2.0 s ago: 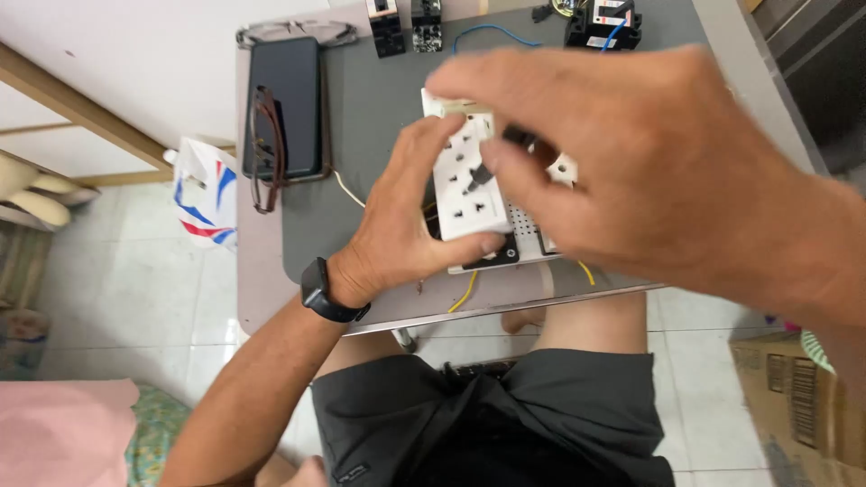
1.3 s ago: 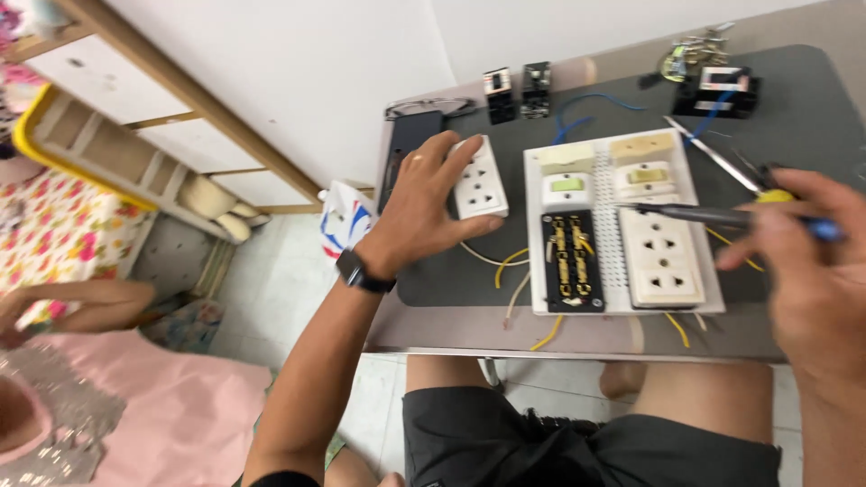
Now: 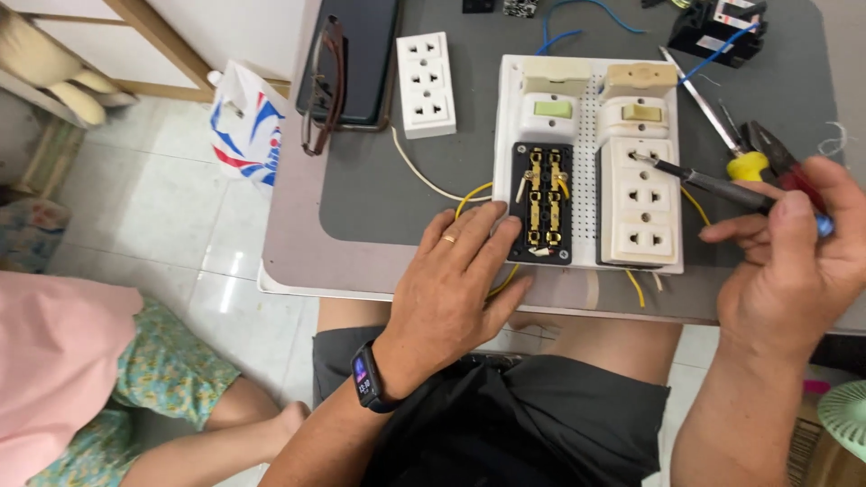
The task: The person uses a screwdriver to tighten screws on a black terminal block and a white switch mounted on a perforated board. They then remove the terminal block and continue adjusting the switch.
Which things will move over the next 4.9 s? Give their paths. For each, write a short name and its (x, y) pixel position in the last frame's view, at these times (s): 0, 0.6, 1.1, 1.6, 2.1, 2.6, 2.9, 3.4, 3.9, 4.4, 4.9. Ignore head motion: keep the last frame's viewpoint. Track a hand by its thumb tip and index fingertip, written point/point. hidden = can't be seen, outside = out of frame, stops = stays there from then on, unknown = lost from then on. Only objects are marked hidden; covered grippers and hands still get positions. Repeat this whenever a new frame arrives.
dark screwdriver with blue cap: (737, 193) (704, 187) (654, 167) (639, 163) (620, 127) (604, 139) (584, 144) (607, 123) (597, 128) (611, 126) (575, 137)
right hand: (791, 199)/(813, 166) (784, 160)/(819, 115) (712, 117)/(720, 87) (680, 107)/(679, 91) (650, 23)/(643, 41) (583, 92)/(558, 91) (604, 151)/(529, 96) (558, 111)/(566, 38) (640, 131)/(578, 37) (602, 75)/(601, 40) (564, 88)/(573, 58)

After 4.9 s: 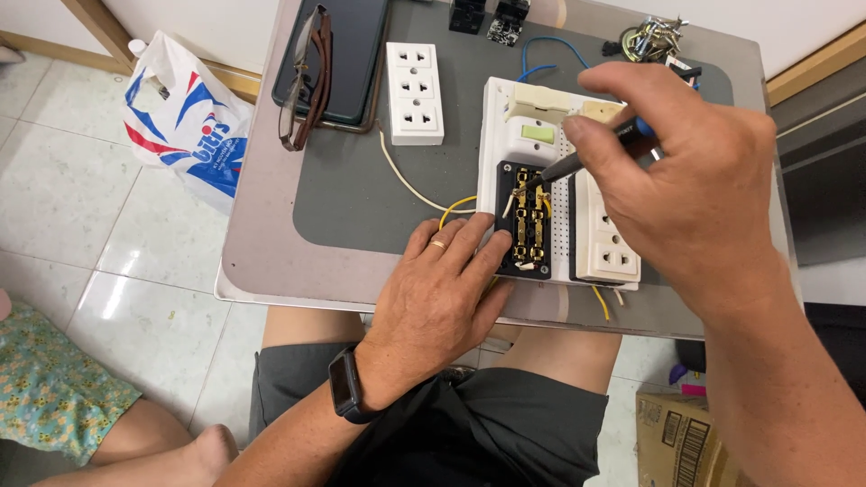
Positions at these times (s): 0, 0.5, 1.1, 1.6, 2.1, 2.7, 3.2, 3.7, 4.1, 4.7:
dark screwdriver with blue cap: (582, 158) (553, 152) (557, 145) (566, 151) (599, 147) (614, 132) (668, 170) (682, 179) (651, 196) (654, 197)
left hand: (503, 280)/(505, 238) (500, 278)/(503, 239) (502, 276)/(503, 237) (500, 283)/(503, 240) (499, 203)/(462, 217) (503, 201)/(501, 218) (508, 222)/(506, 234) (540, 211)/(529, 218) (537, 214)/(521, 227) (576, 207)/(555, 219)
right hand: (576, 113)/(589, 87) (571, 115)/(552, 94) (576, 133)/(540, 81) (572, 107)/(559, 79) (580, 136)/(576, 87) (616, 135)/(598, 88) (703, 136)/(690, 78) (715, 158)/(736, 116) (669, 195)/(690, 165) (659, 192)/(689, 166)

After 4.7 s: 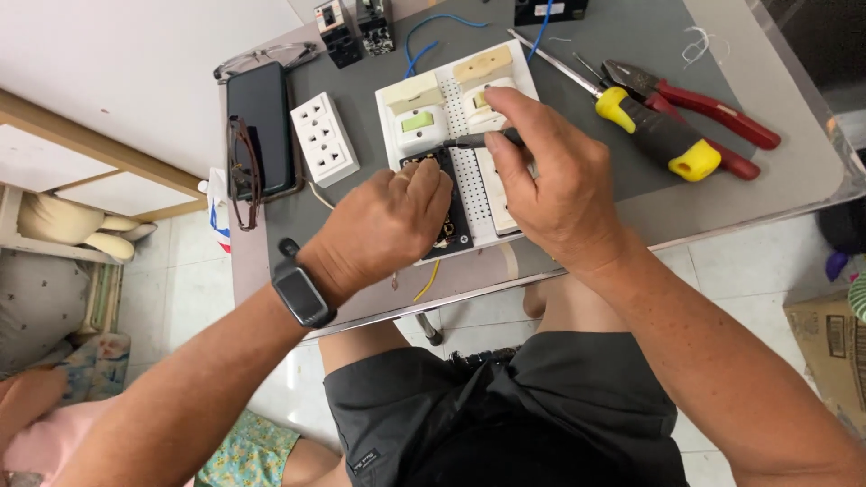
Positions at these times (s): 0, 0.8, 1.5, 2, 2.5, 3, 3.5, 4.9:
dark screwdriver with blue cap: (487, 139) (498, 138) (510, 131) (471, 135) (474, 129) (477, 124) (480, 119) (485, 128)
left hand: (431, 181)/(431, 197) (430, 189)/(424, 200) (425, 182)/(421, 170) (420, 186)/(415, 172) (416, 182)/(419, 183) (423, 183)/(414, 191) (416, 173)/(419, 197) (412, 176)/(416, 197)
right hand: (497, 130)/(492, 99) (501, 127)/(500, 97) (520, 104)/(518, 52) (483, 109)/(460, 56) (387, 108)/(415, 109) (400, 137)/(363, 100) (503, 93)/(491, 63) (477, 122)/(480, 79)

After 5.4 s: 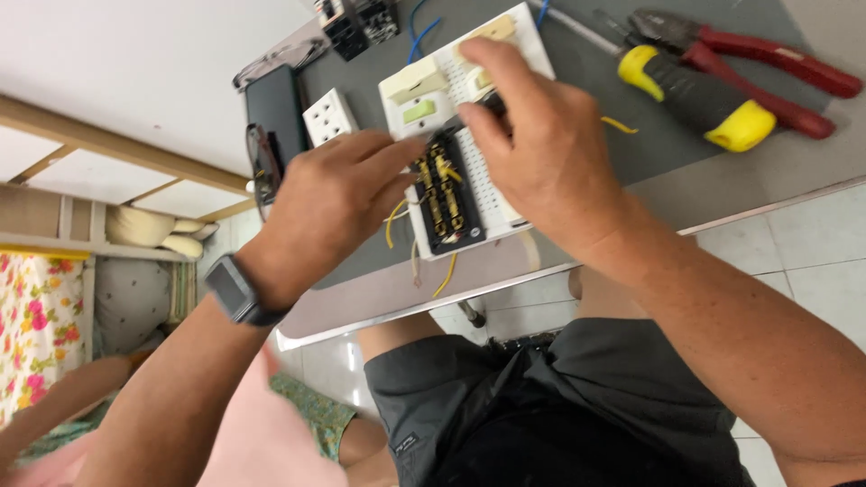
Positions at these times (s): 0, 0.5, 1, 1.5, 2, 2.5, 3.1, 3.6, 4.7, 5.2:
dark screwdriver with blue cap: (474, 114) (453, 111) (383, 208) (391, 196) (387, 192) (389, 193) (343, 171) (457, 180) (409, 227) hidden
left hand: (411, 173)/(424, 142) (409, 157)/(374, 95) (382, 226)/(379, 194) (399, 221)/(380, 175) (390, 220)/(376, 173) (392, 222)/(377, 175) (400, 196)/(351, 143) (441, 260)/(395, 193) (448, 250)/(399, 193) (450, 243)/(407, 194)
right hand: (468, 102)/(468, 53) (468, 79)/(461, 27) (437, 166)/(451, 155) (441, 148)/(451, 162) (458, 164)/(467, 166) (438, 140)/(448, 153) (323, 125)/(316, 133) (459, 134)/(458, 136) (414, 174)/(388, 163) (337, 156)/(313, 143)

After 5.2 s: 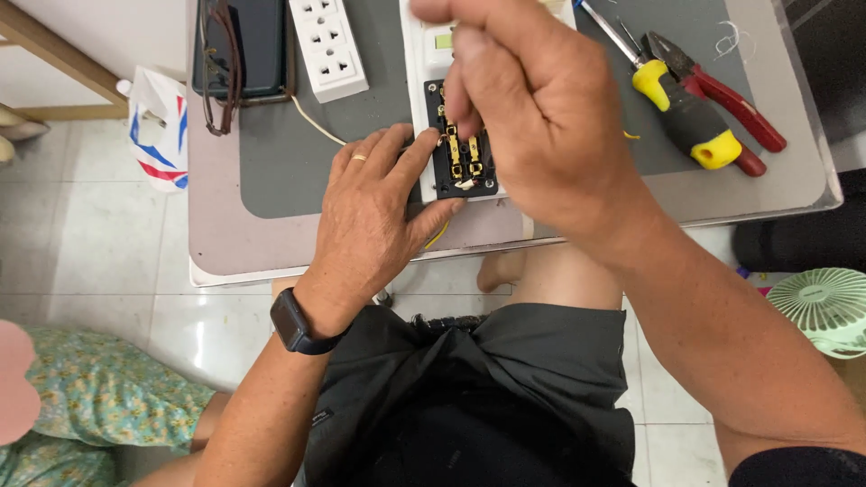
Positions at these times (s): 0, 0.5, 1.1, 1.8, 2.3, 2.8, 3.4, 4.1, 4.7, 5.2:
dark screwdriver with blue cap: hidden hidden (509, 134) (484, 130) (490, 131) (481, 124) (489, 117) (498, 109) (511, 98) hidden
left hand: (462, 200)/(433, 135) (462, 202)/(433, 138) (449, 205)/(419, 134) (440, 205)/(411, 136) (437, 199)/(411, 137) (444, 198)/(411, 134) (443, 199)/(410, 136) (445, 198)/(411, 136) (453, 194)/(421, 132) (454, 198)/(425, 137)
right hand: (474, 34)/(420, 14) (504, 28)/(464, 13) (567, 31)/outside (485, 22)/(475, 88) (464, 69)/(463, 130) (535, 21)/(496, 136) (443, 85)/(479, 144) (476, 61)/(464, 89) (534, 28)/(497, 85) (482, 55)/(430, 85)

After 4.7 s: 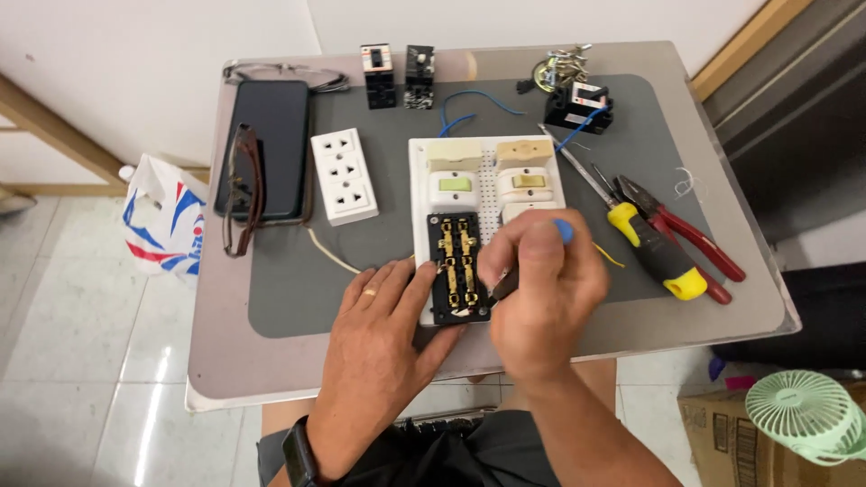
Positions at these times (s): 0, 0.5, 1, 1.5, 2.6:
right hand: (542, 221)/(508, 251) (502, 245)/(453, 257) (470, 261)/(447, 280) (482, 242)/(444, 271) (526, 263)/(484, 304)

